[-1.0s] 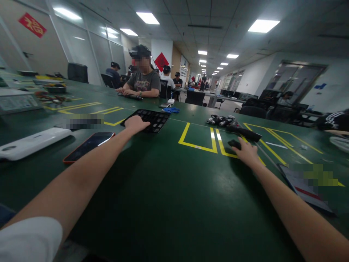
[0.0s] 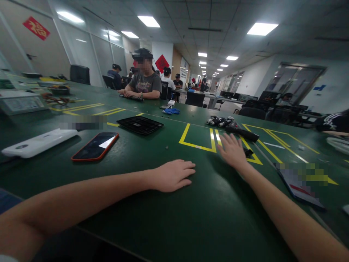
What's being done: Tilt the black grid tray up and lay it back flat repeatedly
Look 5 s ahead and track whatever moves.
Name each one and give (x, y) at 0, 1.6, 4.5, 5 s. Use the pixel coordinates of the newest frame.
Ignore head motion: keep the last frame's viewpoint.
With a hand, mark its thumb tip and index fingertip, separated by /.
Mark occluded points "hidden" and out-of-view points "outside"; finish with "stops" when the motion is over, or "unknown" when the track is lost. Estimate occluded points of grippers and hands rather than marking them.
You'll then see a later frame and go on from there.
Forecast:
black grid tray: (140, 125) (156, 130) (200, 150) (192, 141)
small black plastic bracket: (245, 152) (225, 146) hidden hidden
left hand: (190, 180)/(195, 170) (155, 132)/(150, 132) (183, 143)/(182, 145) (180, 144)/(176, 138)
right hand: (219, 145)/(220, 137) (222, 149)/(225, 143) unknown

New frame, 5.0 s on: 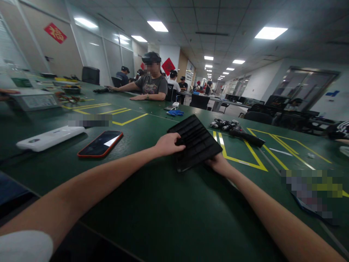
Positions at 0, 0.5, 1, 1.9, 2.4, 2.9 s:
black grid tray: (195, 143) (149, 123) (146, 123) (146, 123) (149, 124) hidden
left hand: (183, 146)/(179, 140) (153, 119)/(152, 120) (177, 150)/(180, 145) (171, 148)/(167, 147) (147, 119)/(148, 124) unknown
right hand: (206, 153)/(204, 143) (236, 149)/(242, 147) (186, 166)/(184, 155) (237, 154)/(239, 149) (237, 154)/(239, 149) (239, 153)/(246, 149)

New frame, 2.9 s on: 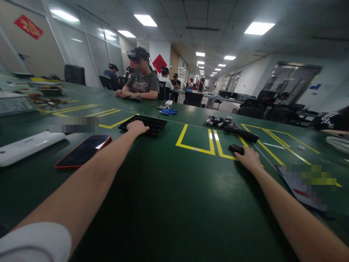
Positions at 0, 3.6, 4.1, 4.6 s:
black grid tray: hidden (193, 156) (186, 143) (139, 127)

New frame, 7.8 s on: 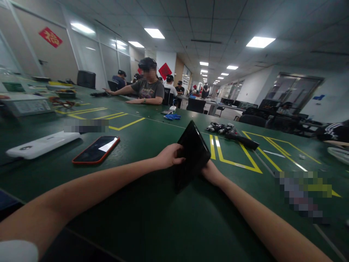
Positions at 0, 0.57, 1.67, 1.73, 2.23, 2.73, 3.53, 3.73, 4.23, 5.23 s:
black grid tray: (192, 154) (194, 158) (194, 157) (193, 157) (195, 157) (191, 151) (147, 131) stops
left hand: (186, 161)/(184, 153) (167, 145)/(168, 142) (185, 154)/(181, 155) (185, 153)/(181, 155) (178, 151)/(177, 151) (179, 154)/(175, 148) (169, 147)/(177, 143) (179, 153)/(181, 146) (196, 197)/(203, 183) (156, 127)/(155, 129)

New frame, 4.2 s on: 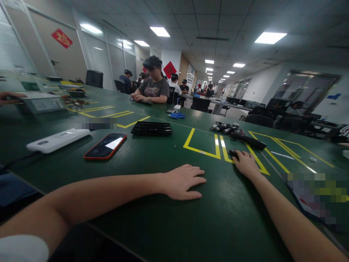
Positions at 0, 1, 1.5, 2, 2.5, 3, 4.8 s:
black grid tray: (152, 129) (152, 129) (157, 128) (198, 144) (203, 154) (199, 155) (199, 154)
left hand: (201, 195)/(208, 181) (161, 124)/(160, 127) (162, 130)/(156, 130) (189, 143)/(185, 144) (195, 155)/(193, 151) (175, 143)/(176, 143) (190, 151)/(186, 155)

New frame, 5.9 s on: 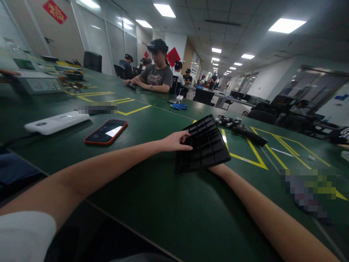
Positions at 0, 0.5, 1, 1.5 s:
black grid tray: (203, 144) (184, 120) (152, 115) (151, 115)
small black plastic bracket: hidden (210, 143) (236, 146) (243, 149)
left hand: (192, 149)/(190, 139) (177, 125)/(172, 122) (155, 111)/(156, 109) (179, 133)/(180, 127)

